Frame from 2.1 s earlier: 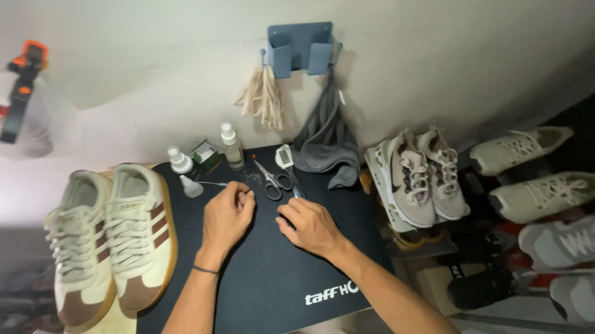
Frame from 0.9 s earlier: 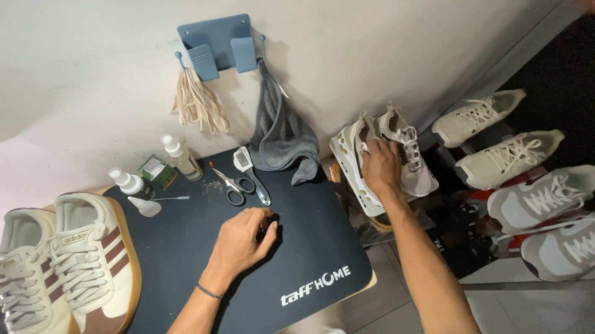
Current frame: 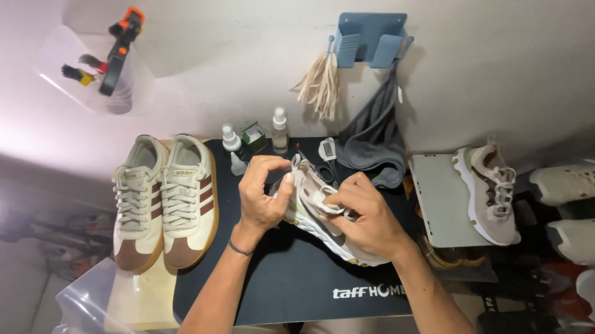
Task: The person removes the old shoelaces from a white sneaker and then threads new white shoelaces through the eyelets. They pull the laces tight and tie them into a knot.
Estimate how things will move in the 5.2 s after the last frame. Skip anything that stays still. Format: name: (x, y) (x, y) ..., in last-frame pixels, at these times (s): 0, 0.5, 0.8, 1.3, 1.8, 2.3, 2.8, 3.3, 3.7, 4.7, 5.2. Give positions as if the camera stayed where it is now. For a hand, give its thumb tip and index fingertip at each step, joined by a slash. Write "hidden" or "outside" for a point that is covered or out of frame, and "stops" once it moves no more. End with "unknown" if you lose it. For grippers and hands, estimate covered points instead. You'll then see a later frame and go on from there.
pale pink Nike sneaker: (325, 213) (306, 226) (319, 223) (316, 223) (291, 228) (272, 239) (272, 237) (281, 233) (313, 228) (313, 228) (280, 218)
pale pink Nike sneaker: (489, 193) (489, 193) (489, 193) (489, 193) (489, 193) (489, 193) (489, 193) (489, 193) (489, 193) (475, 182) (421, 208)
left hand: (291, 171)/(288, 164) (292, 184)/(290, 181) (326, 220)/(298, 213) (302, 212)/(295, 220) (277, 209)/(271, 221) (272, 207)/(255, 223) (268, 208)/(258, 220) (278, 206)/(267, 220) (302, 195)/(296, 188) (402, 242)/(400, 226) (326, 217)/(317, 207)
right hand: (325, 216)/(324, 205) (325, 203)/(322, 197) (345, 211)/(339, 207) (356, 215)/(348, 209) (325, 238)/(321, 222) (298, 257)/(308, 239) (305, 253)/(306, 233) (310, 245)/(308, 236) (348, 232)/(347, 236) (489, 179)/(498, 176) (435, 192)/(449, 183)

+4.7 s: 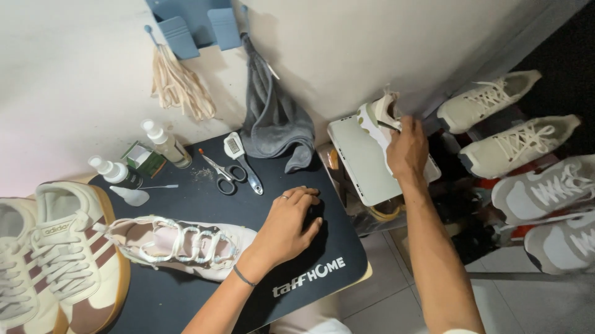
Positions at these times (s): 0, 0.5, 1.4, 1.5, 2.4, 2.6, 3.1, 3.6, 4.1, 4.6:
pale pink Nike sneaker: (186, 247) (163, 251) (171, 289) (173, 289) (186, 279) stops
pale pink Nike sneaker: (387, 135) (324, 184) (211, 228) (209, 234) (230, 225) (226, 226) (222, 233) (231, 222) stops
left hand: (320, 221)/(317, 204) (242, 220)/(230, 213) (189, 239)/(186, 235) (192, 239)/(182, 232) (205, 212)/(201, 226) (193, 212)/(195, 223) (186, 217)/(191, 227) (133, 225)/(146, 222) (155, 237)/(157, 234) (146, 251)/(139, 240)
right hand: (394, 129)/(401, 124) (329, 165)/(340, 152) (205, 237)/(194, 228) (202, 241)/(189, 222) (285, 226)/(281, 212) (283, 228)/(275, 218) (271, 240)/(265, 217) (277, 228)/(266, 213) (273, 226)/(270, 213) (280, 217)/(272, 209)

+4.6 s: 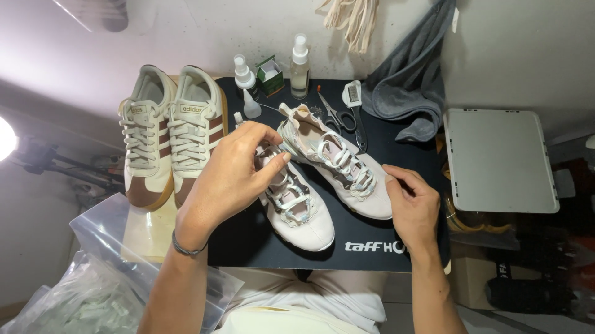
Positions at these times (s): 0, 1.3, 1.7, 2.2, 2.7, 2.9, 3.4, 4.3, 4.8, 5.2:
pale pink Nike sneaker: (286, 197) (293, 195) (290, 196) (294, 192) (302, 195) (302, 196) (299, 194) (280, 192) stops
pale pink Nike sneaker: (339, 163) (341, 159) (341, 159) (331, 154) (339, 152) (383, 158) (362, 162) (318, 136) stops
cream Adidas sneaker with brown stripes: (148, 136) (148, 136) (148, 136) (148, 136) (148, 136) (148, 136) (148, 136) (145, 150) (155, 150) (147, 151)
cream Adidas sneaker with brown stripes: (197, 135) (197, 135) (197, 135) (197, 135) (197, 135) (197, 135) (197, 135) (184, 146) (198, 146) (196, 148)
left hand: (286, 156)/(279, 144) (276, 178)/(277, 169) (254, 166)/(257, 149) (258, 157)/(252, 144) (302, 165)/(282, 172) (303, 165)/(282, 174) (285, 163)/(272, 168) (134, 84)/(145, 86) (144, 80)/(138, 74) (124, 86)/(126, 82)
right hand: (389, 179)/(383, 169) (318, 199)/(325, 193) (332, 197)/(326, 196) (355, 175)/(353, 164) (336, 162)/(350, 164) (390, 153)/(404, 163) (364, 171)/(380, 174) (178, 86)/(182, 96) (190, 78)/(179, 72) (173, 87)/(153, 95)

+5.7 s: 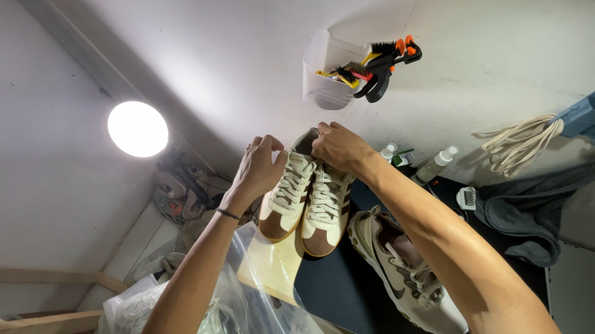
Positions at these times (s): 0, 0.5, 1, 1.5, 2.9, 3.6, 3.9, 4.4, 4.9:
cream Adidas sneaker with brown stripes: (289, 188) (287, 172) (318, 184) (523, 218) outside outside outside outside outside
cream Adidas sneaker with brown stripes: (327, 202) (315, 205) (344, 237) (534, 300) (583, 300) outside outside outside outside
left hand: (283, 155)/(280, 149) (262, 157)/(259, 154) (265, 163)/(265, 163) (447, 177)/(449, 173) outside outside outside outside outside
right hand: (326, 147)/(323, 155) (341, 161)/(330, 163) (390, 189)/(392, 189) outside outside outside outside outside outside

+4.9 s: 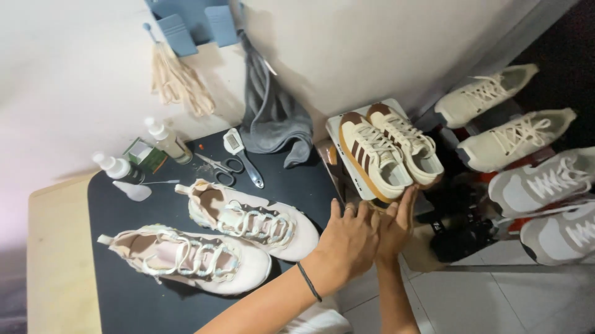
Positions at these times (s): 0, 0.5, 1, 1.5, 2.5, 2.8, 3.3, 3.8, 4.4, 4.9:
pale pink Nike sneaker: (186, 258) (186, 258) (186, 258) (186, 258) (186, 258) (198, 258) (190, 265) (117, 303) (45, 312) (32, 323)
pale pink Nike sneaker: (251, 221) (251, 221) (251, 221) (251, 221) (251, 221) (220, 218) (227, 221) (179, 266) (56, 259) (67, 264)
left hand: (372, 237)/(374, 212) (360, 246)/(365, 221) (381, 243)/(372, 224) (385, 242)/(371, 226) (217, 205)/(223, 187) (139, 258)/(141, 228) (113, 247)/(126, 235) (32, 276)/(51, 269) outside outside
right hand: (397, 204)/(413, 190) (398, 207)/(415, 192) (427, 199)/(449, 183) (426, 191)/(446, 181) (294, 191)/(305, 202) (220, 243)/(215, 213) (223, 225)/(232, 222) (156, 254)/(168, 250) (58, 251)/(47, 252) (104, 242)/(86, 242)

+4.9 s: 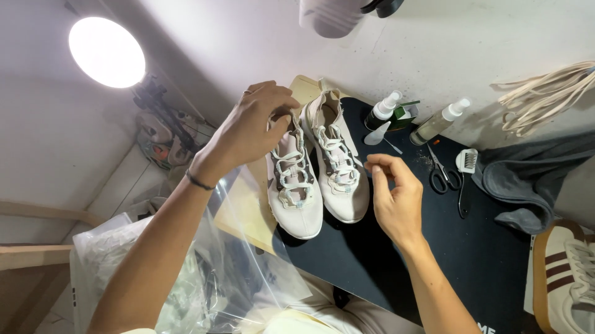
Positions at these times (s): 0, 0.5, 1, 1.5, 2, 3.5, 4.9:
pale pink Nike sneaker: (293, 178) (292, 178) (292, 178) (291, 175) (290, 181) (436, 236) (436, 240)
pale pink Nike sneaker: (335, 158) (335, 158) (333, 154) (333, 148) (329, 127) (377, 132) (377, 132)
left hand: (287, 121)/(296, 108) (296, 172)/(305, 160) (291, 178)/(284, 136) (292, 165)/(281, 165) (284, 159)/(281, 150) (436, 228)/(428, 238) (483, 221)/(472, 179)
right hand: (379, 168)/(367, 157) (355, 202)/(349, 189) (326, 213)/(326, 195) (340, 206)/(346, 200) (334, 190)/(329, 175) (469, 193)/(455, 196) (452, 203)/(461, 189)

